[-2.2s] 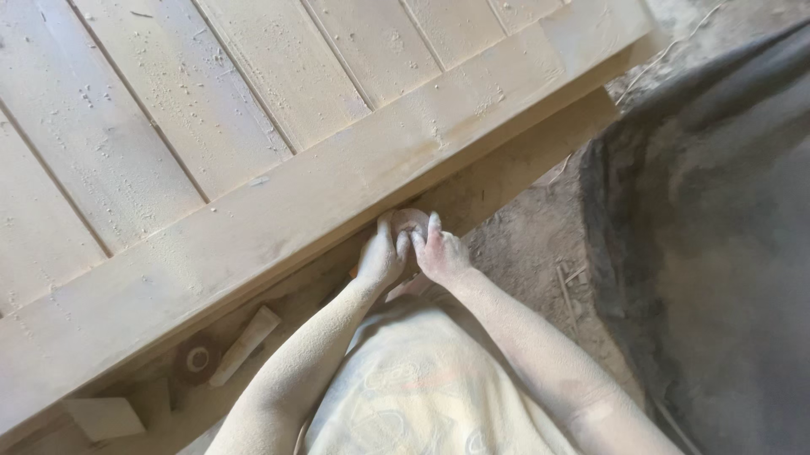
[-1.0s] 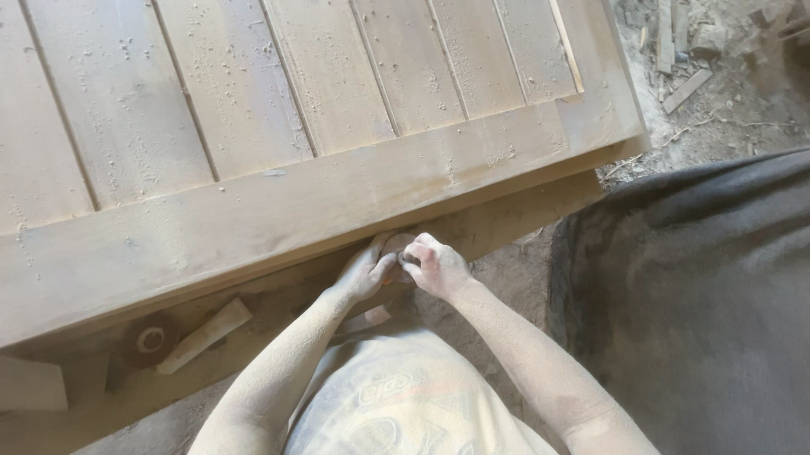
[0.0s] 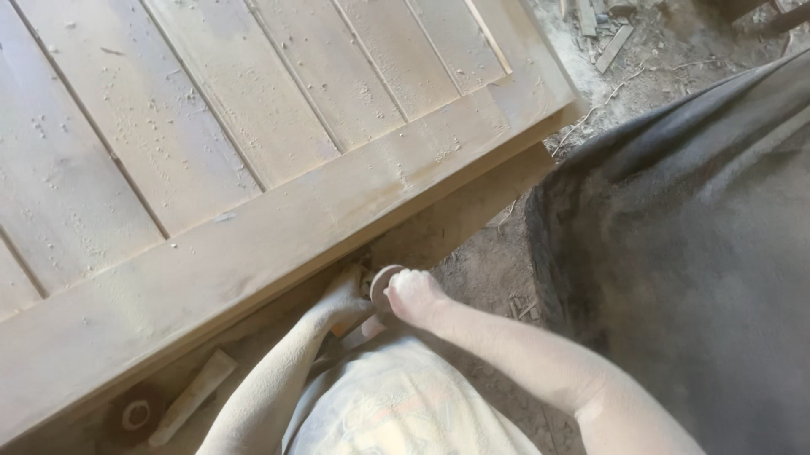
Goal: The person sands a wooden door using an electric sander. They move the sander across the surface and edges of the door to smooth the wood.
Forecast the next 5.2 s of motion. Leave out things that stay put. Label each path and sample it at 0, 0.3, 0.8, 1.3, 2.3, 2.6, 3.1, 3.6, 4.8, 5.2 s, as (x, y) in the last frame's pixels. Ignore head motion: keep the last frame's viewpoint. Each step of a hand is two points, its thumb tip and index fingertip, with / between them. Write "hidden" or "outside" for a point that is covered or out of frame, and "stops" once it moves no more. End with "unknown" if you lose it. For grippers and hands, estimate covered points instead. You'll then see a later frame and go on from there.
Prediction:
orange electric sander with cord: (357, 307) (355, 305) (356, 305) (359, 304) (362, 305) (363, 305) (365, 293) (364, 299) (375, 305) (374, 308)
right hand: (390, 292)/(405, 295) (402, 283)/(396, 304) (394, 286)/(405, 291) (405, 283)/(395, 295) (407, 284)/(401, 301) (403, 295)/(415, 295) (391, 290)/(422, 271) (392, 294)/(419, 281) (423, 271)/(407, 297) (390, 299)/(415, 271)

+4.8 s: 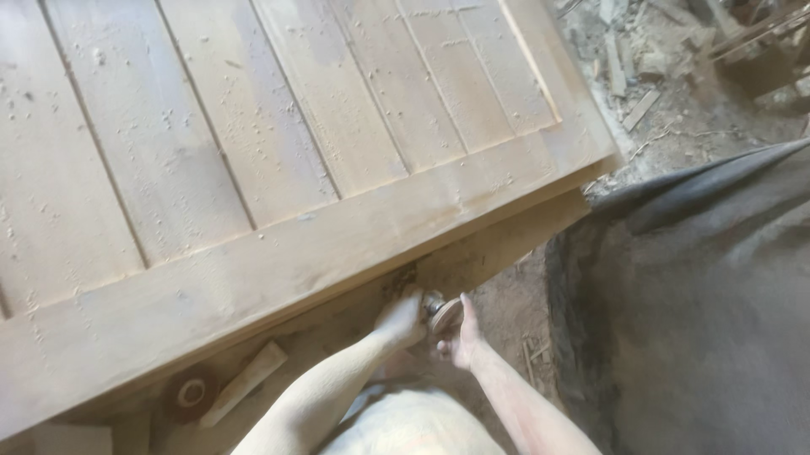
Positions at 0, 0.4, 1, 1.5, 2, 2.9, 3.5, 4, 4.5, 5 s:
orange electric sander with cord: (418, 321) (416, 323) (408, 320) (400, 321) (402, 329) (409, 338) (402, 320) (508, 337) (532, 318) (389, 349)
left hand: (421, 326)/(422, 298) (424, 324)/(423, 294) (427, 312)/(421, 286) (422, 314)/(401, 287) (426, 315)/(408, 292) (418, 309)/(410, 286) (392, 351)/(372, 316) (510, 394)/(494, 355) (501, 415)/(489, 350) outside/(365, 395)
right hand: (466, 293)/(443, 318) (433, 316)/(457, 293) (428, 317)/(428, 289) (410, 292)/(414, 272) (427, 325)/(408, 316) (421, 322)/(410, 307) (423, 306)/(422, 274) (522, 333)/(490, 315) (553, 300)/(518, 288) (395, 332)/(382, 307)

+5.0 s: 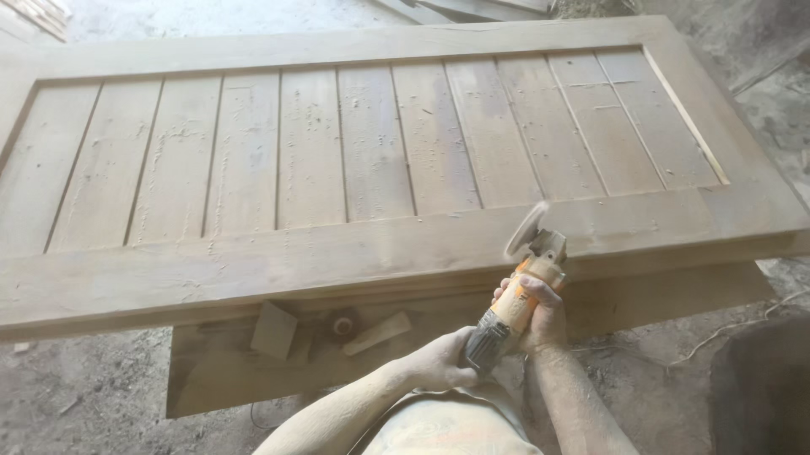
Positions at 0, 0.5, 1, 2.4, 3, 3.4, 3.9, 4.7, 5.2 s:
orange electric sander with cord: (518, 301) (487, 277) (475, 245) (497, 231) (622, 212) (677, 214) (696, 201) (634, 249) (758, 223)
left hand: (476, 381)/(488, 340) (305, 341)/(264, 315) (306, 380)/(291, 343) (341, 349)/(338, 305) (428, 212)/(408, 191) (432, 209)/(412, 193) (434, 198)/(415, 182) (427, 206)/(411, 194) (451, 207)/(423, 200)
right hand: (527, 282)/(517, 270) (469, 272)/(473, 248) (455, 262)/(470, 249) (484, 245)/(501, 233) (611, 225)/(618, 219) (667, 225)/(677, 219) (675, 208)/(686, 205) (623, 262)/(625, 250) (746, 235)/(751, 231)

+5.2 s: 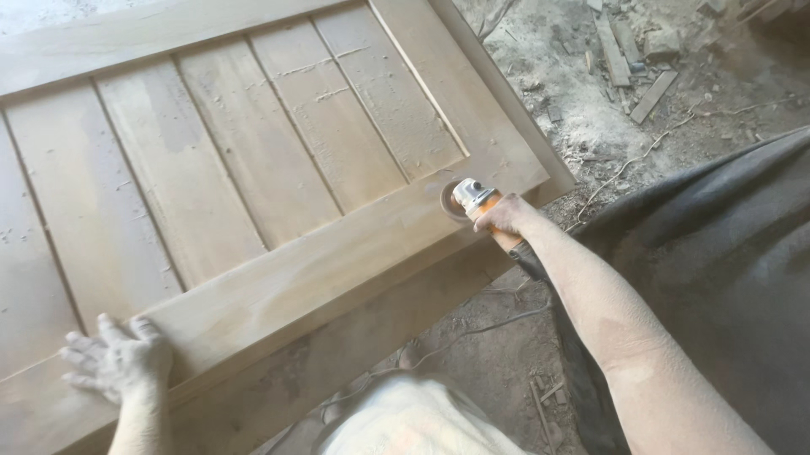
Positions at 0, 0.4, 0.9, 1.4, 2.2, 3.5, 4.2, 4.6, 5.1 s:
orange electric sander with cord: (489, 212) (516, 188) (487, 179) (402, 231) (499, 121) (515, 84) (536, 129) (517, 90) (541, 149)
left hand: (135, 320)/(96, 321) (174, 306)/(135, 304) (175, 300)/(137, 300) (174, 308)/(138, 308) (395, 220)/(355, 213) (474, 195)/(442, 202) (503, 209)/(469, 210) (583, 223)/(558, 237) (580, 196)/(574, 200)
right hand: (478, 231)/(489, 218) (508, 207)/(517, 192) (472, 196)/(483, 178) (407, 256)/(407, 237) (502, 139)/(492, 125) (526, 97)/(518, 89) (553, 140)/(537, 131) (527, 106)/(517, 97) (564, 144)/(539, 143)

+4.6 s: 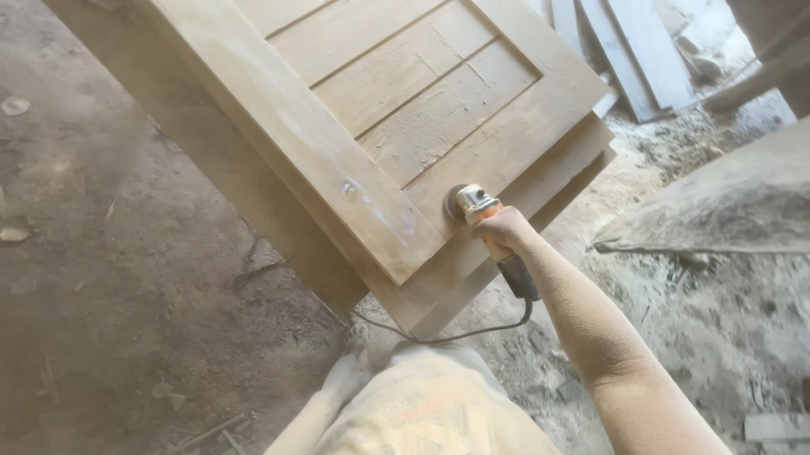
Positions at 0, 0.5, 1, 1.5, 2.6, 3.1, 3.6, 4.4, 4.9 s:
orange electric sander with cord: (489, 222) (428, 261) (401, 201) (387, 204) (420, 209) (387, 177) (360, 139) (438, 188) (449, 202)
left hand: (377, 363)/(361, 343) (415, 360)/(414, 361) (388, 449)/(376, 448) (446, 451)/outside (479, 410)/(482, 419) (475, 405)/(479, 413) (477, 397)/(484, 401) (467, 372)/(475, 382) (466, 365)/(475, 373)
right hand: (473, 236)/(486, 230) (439, 284)/(438, 263) (404, 225)/(408, 204) (403, 222)/(397, 203) (444, 222)/(435, 207) (407, 191)/(397, 177) (364, 162)/(365, 145) (458, 203)/(443, 186) (467, 216)/(456, 200)

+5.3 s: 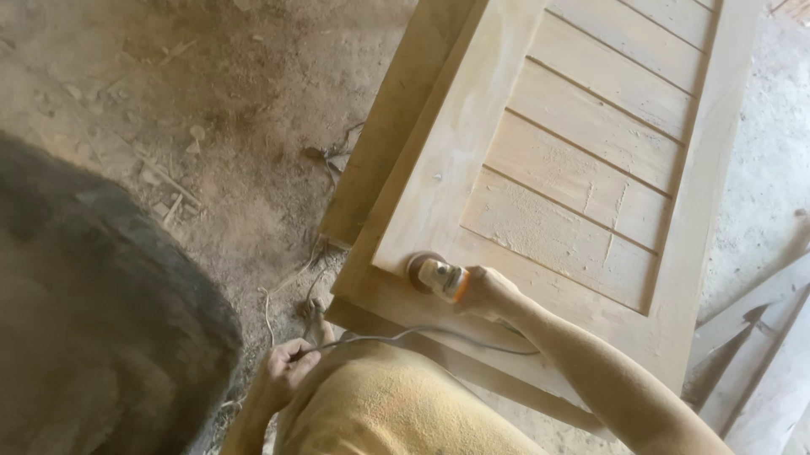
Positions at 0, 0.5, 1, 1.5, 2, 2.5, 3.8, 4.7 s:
orange electric sander with cord: (461, 286) (435, 266) (430, 250) (430, 250) (448, 245) (460, 238) (475, 243) (518, 153)
left hand: (311, 356)/(313, 366) (301, 392)/(301, 397) (298, 392)/(296, 395) (291, 386)/(292, 386) (293, 381)/(292, 385) (305, 354)/(306, 354) (327, 336)/(329, 338) (348, 321)/(348, 314)
right hand: (460, 311)/(458, 286) (433, 290)/(438, 272) (423, 275)/(432, 255) (423, 276)/(433, 257) (440, 272)/(451, 259) (458, 262)/(459, 240) (470, 270)/(478, 258) (504, 171)/(522, 162)

